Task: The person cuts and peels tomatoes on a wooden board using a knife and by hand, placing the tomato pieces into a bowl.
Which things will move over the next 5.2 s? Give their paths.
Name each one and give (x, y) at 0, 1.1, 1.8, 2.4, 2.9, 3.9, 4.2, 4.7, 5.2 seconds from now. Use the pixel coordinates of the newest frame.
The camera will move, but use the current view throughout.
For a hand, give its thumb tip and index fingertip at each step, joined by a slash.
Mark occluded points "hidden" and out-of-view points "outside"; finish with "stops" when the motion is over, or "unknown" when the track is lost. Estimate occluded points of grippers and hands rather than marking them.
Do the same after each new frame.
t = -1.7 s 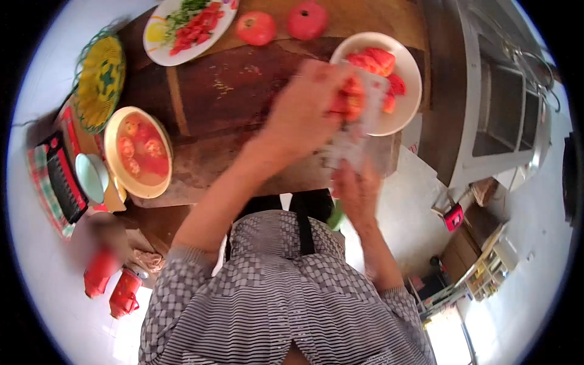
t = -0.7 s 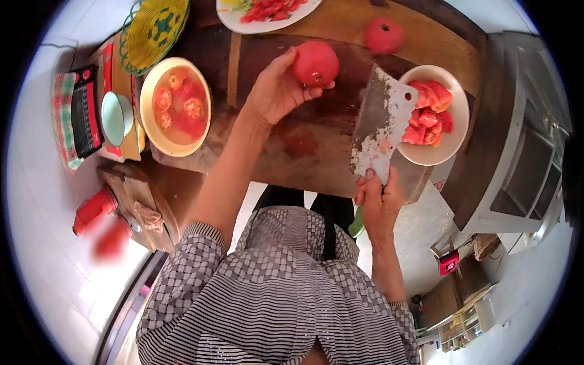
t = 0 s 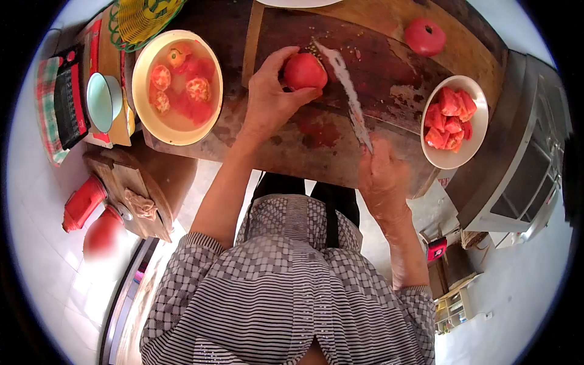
cleaver with green handle: (350, 102) (330, 71) (331, 70) (379, 80) (373, 79) stops
red tomato: (305, 73) (308, 73) (304, 79) (299, 80) (276, 73) (151, 107) (148, 105) (149, 107) (160, 97)
tomato stem-end slice: hidden hidden (330, 66) (330, 66) (304, 62) (140, 107) (137, 107) hidden hidden
left hand: (316, 91)/(297, 56) (321, 86)/(300, 60) (312, 94)/(291, 63) (311, 95)/(291, 57) (294, 88)/(279, 57) (185, 109)/(160, 90) (167, 109)/(164, 88) (170, 113)/(161, 88) (178, 105)/(167, 91)
right hand: (364, 152)/(367, 142) (361, 118)/(361, 111) (355, 107)/(359, 104) (384, 110)/(398, 94) (326, 72)/(312, 51) (177, 94)/(181, 82) (183, 91)/(185, 85) (181, 107)/(170, 78) (182, 114)/(179, 69)

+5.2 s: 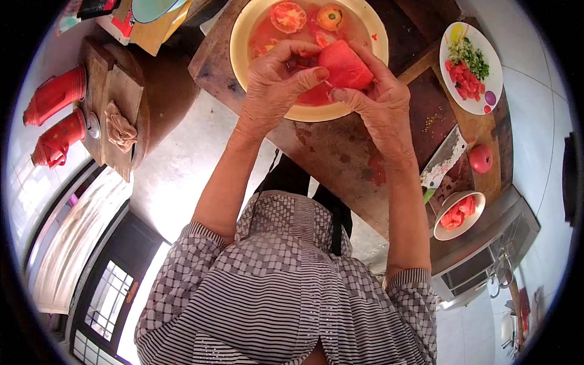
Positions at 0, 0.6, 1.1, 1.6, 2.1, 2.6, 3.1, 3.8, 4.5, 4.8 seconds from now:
cleaver with green handle: (443, 162) (443, 162) (443, 162) (443, 162) (443, 162) (443, 162) (443, 162) (443, 162) (443, 162) (424, 151)
red tomato: (345, 67) (352, 69) (350, 65) (352, 68) (341, 69) (347, 63) (360, 67) (386, 84) (410, 134) (406, 119)
left hand: (327, 77)/(319, 49) (330, 79)/(324, 60) (336, 82)/(330, 54) (334, 79)/(328, 52) (322, 75)/(320, 60) (310, 67)/(315, 60) (300, 64)/(302, 54) (297, 63)/(298, 36) (410, 137)/(413, 112) (404, 126)/(409, 100)
right hand: (331, 92)/(349, 44) (335, 89)/(362, 47) (339, 85)/(360, 44) (344, 84)/(348, 37) (335, 84)/(340, 38) (331, 76)/(347, 38) (381, 58)/(368, 42) (391, 97)/(383, 61) (404, 157)/(438, 138) (401, 195)/(423, 181)

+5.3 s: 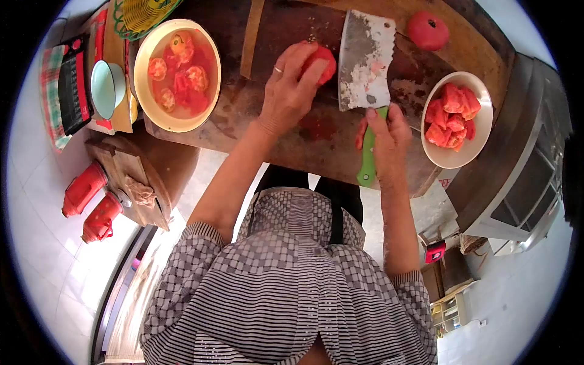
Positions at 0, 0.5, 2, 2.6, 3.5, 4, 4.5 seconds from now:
cleaver with green handle: (366, 75) (356, 84) (337, 63) (337, 50) (377, 75) (380, 111) (354, 95)
red tomato: (317, 65) (320, 72) (342, 68) (331, 60) (337, 64) (325, 51) (325, 56)
left hand: (311, 77)/(324, 60) (318, 92)/(314, 66) (332, 87)/(337, 62) (327, 77)/(320, 53) (336, 86)/(334, 56) (327, 63)/(331, 32) (333, 71)/(347, 47)
right hand: (368, 111)/(367, 111) (375, 138)/(380, 120) (359, 105)/(365, 98) (356, 95)/(365, 97) (373, 115)/(380, 113) (370, 136)/(366, 136) (350, 127)/(350, 126)

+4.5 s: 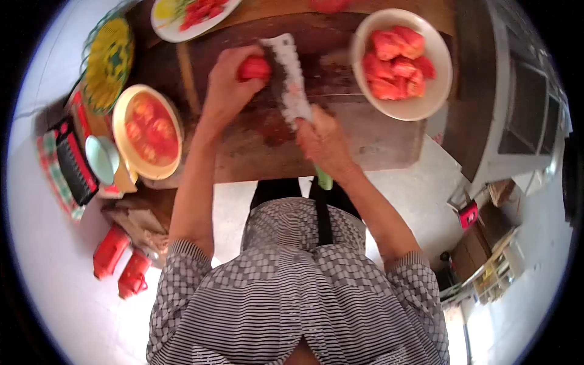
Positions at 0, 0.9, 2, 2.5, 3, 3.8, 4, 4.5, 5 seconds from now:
cleaver with green handle: (290, 91) (421, 103) (268, 78) (242, 93) (225, 92) (232, 89) (215, 78) (244, 81) (309, 52)
red tomato: (255, 68) (365, 39) hidden hidden hidden hidden hidden hidden hidden
red tomato: (329, 4) (329, 4) (186, 95) (208, 89) (211, 90) (225, 92) (228, 93) (226, 100) (211, 110)
left hand: (259, 80)/(260, 52) (284, 7)/outside (191, 91)/(197, 72) (238, 92)/(209, 75) (242, 95)/(213, 78) (255, 101)/(226, 81) (258, 102)/(224, 82) (251, 110)/(222, 88) (225, 111)/(206, 101)
right hand: (299, 123)/(301, 123) (394, 138)/(390, 134) (293, 127)/(297, 116) (281, 133)/(288, 130) (284, 139)/(281, 131) (286, 124)/(286, 115) (266, 104)/(267, 95) (290, 112)/(290, 103) (331, 73)/(338, 56)

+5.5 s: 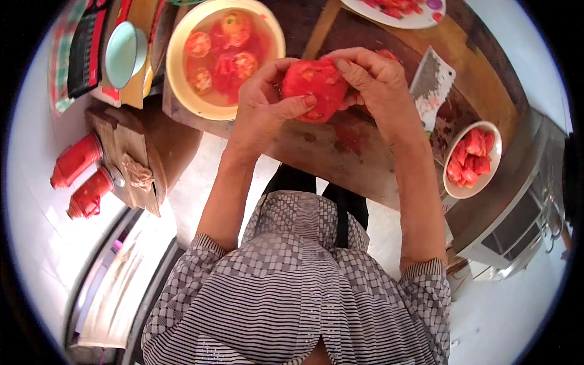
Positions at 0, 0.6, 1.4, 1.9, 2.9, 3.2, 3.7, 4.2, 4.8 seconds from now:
red tomato: (314, 89) (204, 75) (238, 83) (233, 89) (242, 99) (239, 94) (247, 90) (274, 88) (384, 95)
thick tomato slice: (387, 57) (387, 57) (387, 57) (387, 57) (387, 57) (387, 57) (387, 57) (404, 64) (409, 60)
piece of tomato skin: hidden (260, 45) (266, 88) (266, 95) (237, 57) hidden hidden hidden hidden
left hand: (314, 99)/(303, 63) (186, 83)/(200, 57) (223, 75)/(232, 55) (232, 79)/(237, 58) (222, 80)/(245, 65) (208, 76)/(235, 61) (231, 70)/(243, 59) (258, 67)/(274, 48) (390, 87)/(392, 79)
right hand: (338, 63)/(327, 60) (260, 46)/(257, 38) (255, 72)/(251, 64) (256, 74)/(252, 68) (276, 52)/(261, 47) (262, 62)/(235, 46) (258, 68)/(245, 58) (390, 73)/(397, 51) (421, 136)/(427, 127)

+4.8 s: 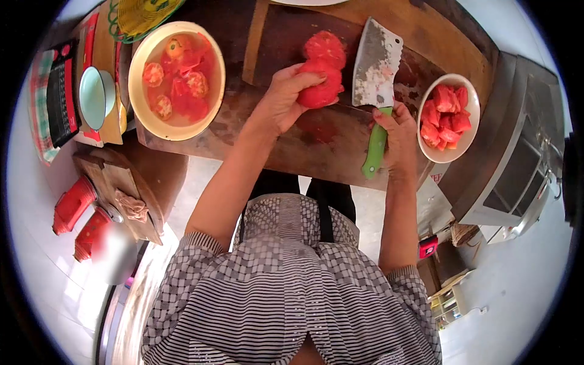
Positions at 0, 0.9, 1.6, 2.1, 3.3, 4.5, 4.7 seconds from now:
cleaver with green handle: (377, 75) (380, 103) (399, 82) (378, 88) (362, 85) (378, 82) (375, 80)
red tomato: (318, 83) (351, 88) (356, 80) (348, 76) (344, 81) (347, 69) (348, 69)
tomato wedge: hidden hidden (389, 71) (407, 75) stops
left hand: (320, 73)/(326, 64) (347, 107)/(348, 75) (354, 90)/(356, 64) (342, 84)/(342, 64) (348, 90)/(347, 71) (348, 79)/(345, 65) (348, 78)/(346, 61)
right hand: (373, 113)/(380, 103) (387, 154)/(392, 141) (393, 117)/(400, 115) (379, 137)/(385, 133) (364, 129)/(373, 125) (371, 120)/(377, 114) (370, 121)/(376, 114)

